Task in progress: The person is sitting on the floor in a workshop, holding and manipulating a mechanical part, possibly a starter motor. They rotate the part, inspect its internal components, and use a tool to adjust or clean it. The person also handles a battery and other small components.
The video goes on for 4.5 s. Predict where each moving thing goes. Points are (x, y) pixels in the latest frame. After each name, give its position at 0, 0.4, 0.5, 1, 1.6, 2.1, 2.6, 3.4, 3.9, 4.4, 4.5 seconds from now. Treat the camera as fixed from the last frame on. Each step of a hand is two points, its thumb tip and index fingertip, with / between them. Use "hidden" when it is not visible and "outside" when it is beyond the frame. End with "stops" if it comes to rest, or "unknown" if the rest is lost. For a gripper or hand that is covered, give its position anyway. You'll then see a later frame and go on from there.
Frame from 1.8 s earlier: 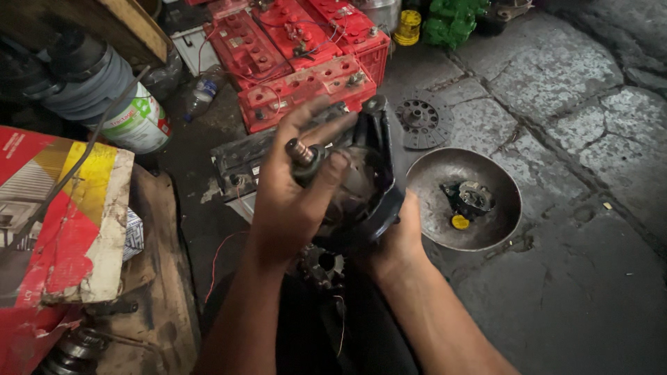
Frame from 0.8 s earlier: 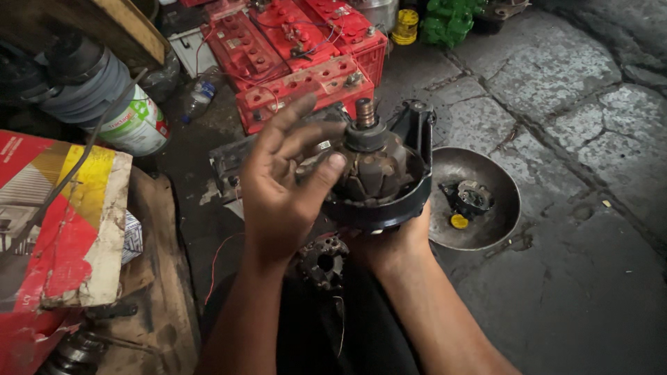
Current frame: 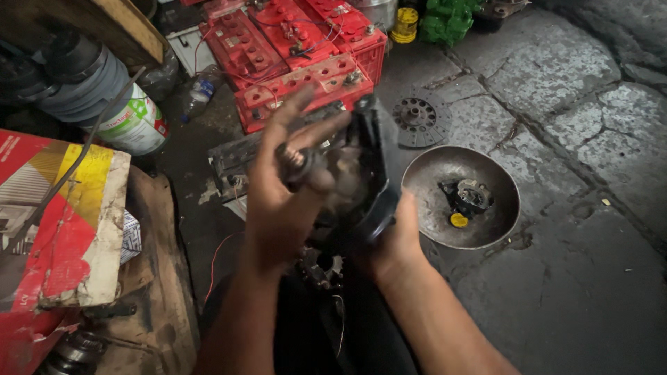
alternator rotor in black housing: (344, 187) (349, 190) (360, 186) (372, 180) (347, 193) (344, 191) (367, 181) (381, 178) (526, 187) (553, 236) (542, 220)
left hand: (329, 173)/(303, 90) (341, 167)/(287, 85) (336, 163)/(279, 83) (333, 161)/(294, 88) (349, 182)/(299, 85) (334, 160)/(281, 86) (328, 149)/(278, 87) (286, 164)/(262, 105) (93, 289)/(112, 268) (161, 304)/(112, 255) (238, 278)/(206, 222)
right hand: (382, 171)/(345, 159) (378, 161)/(337, 150) (385, 155)/(344, 142) (401, 153)/(360, 137) (383, 168)/(351, 159) (373, 168)/(336, 159) (393, 151)/(352, 137) (415, 146)/(373, 135) (584, 179)/(525, 168) (645, 216)/(566, 210) (629, 192)/(552, 192)

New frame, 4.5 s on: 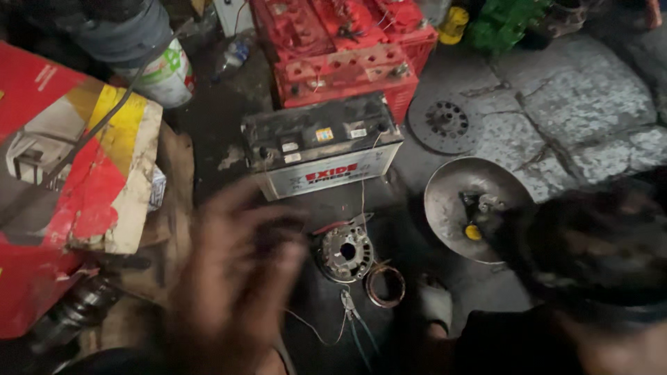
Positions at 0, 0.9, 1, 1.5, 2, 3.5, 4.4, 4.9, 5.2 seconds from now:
alternator rotor in black housing: (594, 250) (381, 345) (380, 347) (371, 293) (309, 271) (347, 258) (356, 259) (352, 267) (352, 266)
round slotted metal alternator cover: (345, 253) (345, 253) (345, 253) (345, 253) (345, 253) (388, 235) (391, 224) stops
left hand: (289, 253)/(259, 190) (365, 344)/(353, 312) (363, 349)/(350, 315) (370, 306)/(351, 264) (322, 294)/(305, 258) (353, 273)/(348, 252) (351, 254)/(352, 243) (358, 268)/(349, 261) (351, 275)/(346, 259)
right hand: outside/(614, 225) (413, 321)/(393, 331) (406, 320)/(386, 322) (395, 272)/(368, 276) (366, 262)/(368, 240) (402, 228)/(408, 235) (386, 244)/(381, 244) (361, 270)/(352, 262) (356, 270)/(353, 264)

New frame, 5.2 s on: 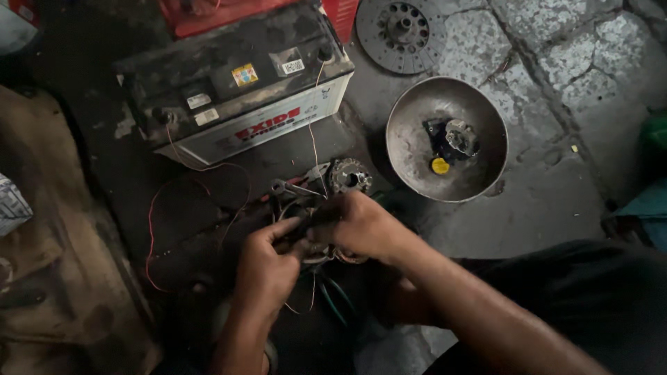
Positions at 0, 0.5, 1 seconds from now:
left hand: (309, 241)/(302, 221) (299, 235)/(301, 219) (293, 215)/(300, 220)

